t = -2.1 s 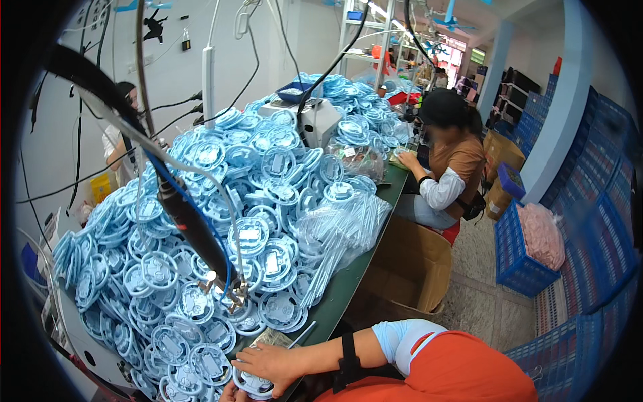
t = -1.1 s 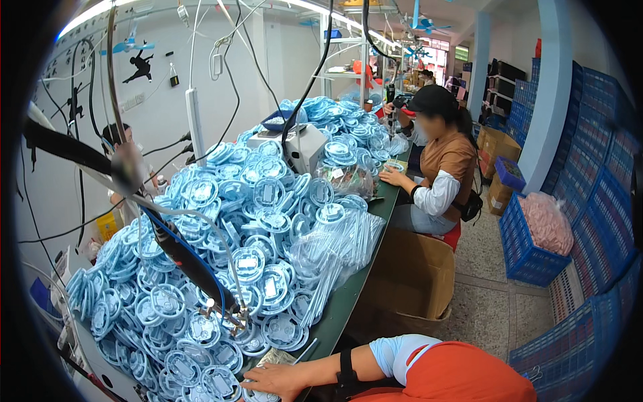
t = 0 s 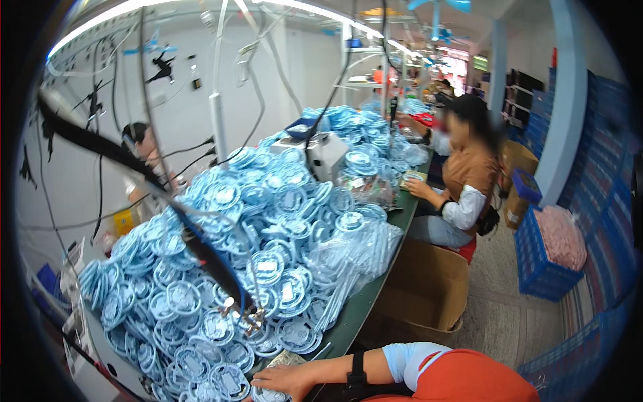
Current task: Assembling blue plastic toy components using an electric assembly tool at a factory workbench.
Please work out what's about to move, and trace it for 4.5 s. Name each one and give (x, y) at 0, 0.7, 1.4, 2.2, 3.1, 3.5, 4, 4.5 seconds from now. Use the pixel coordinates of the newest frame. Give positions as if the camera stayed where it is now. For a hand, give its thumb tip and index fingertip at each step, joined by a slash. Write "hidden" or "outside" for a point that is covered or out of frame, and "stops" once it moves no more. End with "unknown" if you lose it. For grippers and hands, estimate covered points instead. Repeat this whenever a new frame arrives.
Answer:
right hand: outside/(253, 384) outside/(257, 381) outside/(247, 379) outside/(245, 379) outside/(250, 376) outside/(273, 374) outside (375, 284)/(373, 258)

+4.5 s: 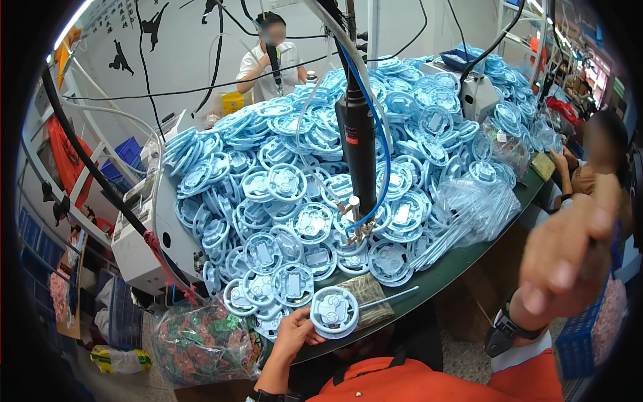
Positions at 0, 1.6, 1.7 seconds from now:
light blue toy steering wheel with stick: (334, 312) (324, 325) (324, 325)
right hand: (577, 246)/(578, 216) (338, 301)/(334, 302) (339, 302)/(335, 305)

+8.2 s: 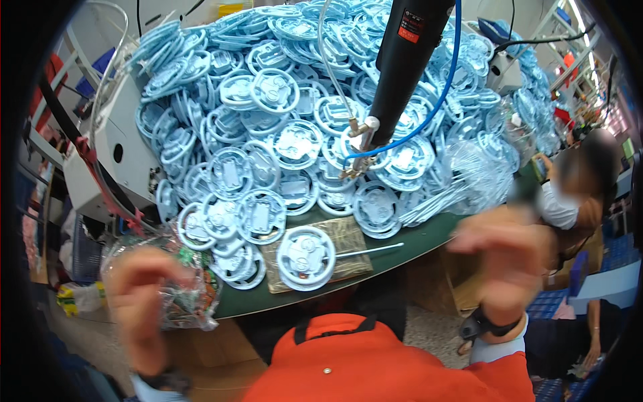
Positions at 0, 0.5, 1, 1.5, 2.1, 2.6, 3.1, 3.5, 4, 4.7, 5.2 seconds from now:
light blue toy steering wheel with stick: (305, 257) (302, 259) (307, 258) (308, 257) (306, 258) (306, 258) (306, 258) (304, 259) (291, 253) (299, 260) (296, 266)
left hand: (138, 286)/(139, 266) (282, 279)/(274, 256) (285, 270)/(286, 252) (285, 270)/(288, 251) (285, 269)/(288, 251) (283, 267)/(289, 252) (284, 268)/(290, 253) (288, 262)/(290, 254) (271, 258)/(273, 249) (282, 276)/(294, 258) (281, 285)/(268, 252)
right hand: (478, 310)/(490, 240) (313, 288)/(306, 227) (331, 287)/(304, 231) unknown

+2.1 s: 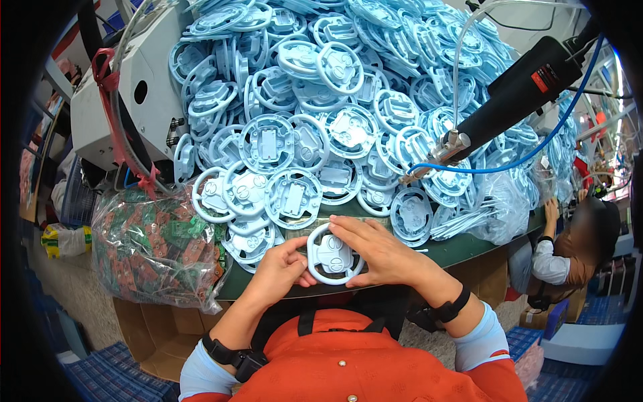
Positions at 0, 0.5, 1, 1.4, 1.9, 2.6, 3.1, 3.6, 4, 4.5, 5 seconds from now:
light blue toy steering wheel with stick: (336, 253) (337, 253) (337, 253) (334, 254) (322, 245) (335, 256) (329, 261) (324, 262) (331, 246) (319, 237) (328, 243)
left hand: (307, 259)/(312, 240) (306, 257)/(313, 241) (307, 258)/(315, 242) (313, 253)/(314, 244) (297, 246)/(299, 236) (307, 267)/(327, 252) (301, 275)/(300, 241) (302, 248)/(304, 229) (311, 260)/(305, 220) (300, 251)/(293, 216) (321, 277)/(311, 202)
right hand: (353, 284)/(333, 225) (354, 286)/(337, 226) (352, 287)/(336, 226) (344, 293)/(334, 234) (363, 286)/(373, 273) (352, 266)/(357, 257) (352, 267)/(354, 254) (343, 290)/(347, 254) (332, 279)/(329, 216) (311, 279)/(327, 227) (317, 286)/(337, 206)

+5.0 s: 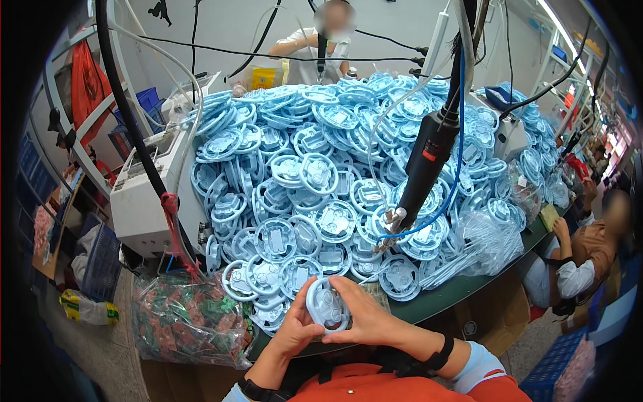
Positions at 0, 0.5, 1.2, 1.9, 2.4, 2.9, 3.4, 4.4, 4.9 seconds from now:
light blue toy steering wheel with stick: (328, 305) (340, 319) (328, 312) (330, 312) (347, 315) (321, 301) (331, 300) (309, 309) (307, 310)
left hand: (326, 330)/(314, 279) (345, 351)/(339, 293) (345, 339)/(327, 287) (343, 341)/(328, 286) (356, 337)/(347, 288) (330, 320)/(311, 275) (342, 333)/(323, 263) (309, 340)/(297, 270) (305, 337)/(293, 273)
right hand: (327, 339)/(333, 278) (339, 345)/(338, 290) (335, 331)/(342, 310) (332, 334)/(332, 287) (353, 331)/(343, 292) (342, 332)/(338, 306) (349, 327)/(358, 319) (339, 328)/(340, 320) (338, 328)/(340, 320)

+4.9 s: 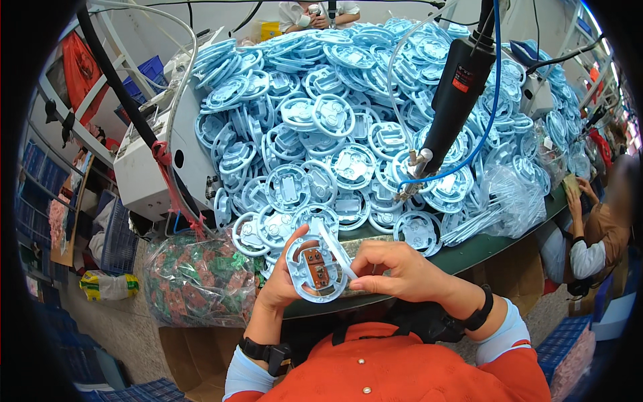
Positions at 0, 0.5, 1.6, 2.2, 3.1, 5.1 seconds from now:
light blue toy steering wheel with stick: (320, 265) (321, 266) (354, 260) (362, 271) (361, 262) (359, 271)
black electric screwdriver with blue hose: (453, 105) (453, 105) (453, 105) (453, 105) (453, 105) (459, 132)
left hand: (318, 296)/(306, 225) (318, 296)/(306, 226) (343, 269)/(341, 249) (340, 274)/(343, 259) (335, 262)/(342, 250) (343, 276)/(343, 269)
right hand: (354, 287)/(356, 278) (356, 288)/(358, 279) (361, 288)/(359, 265) (372, 301)/(353, 248) unknown

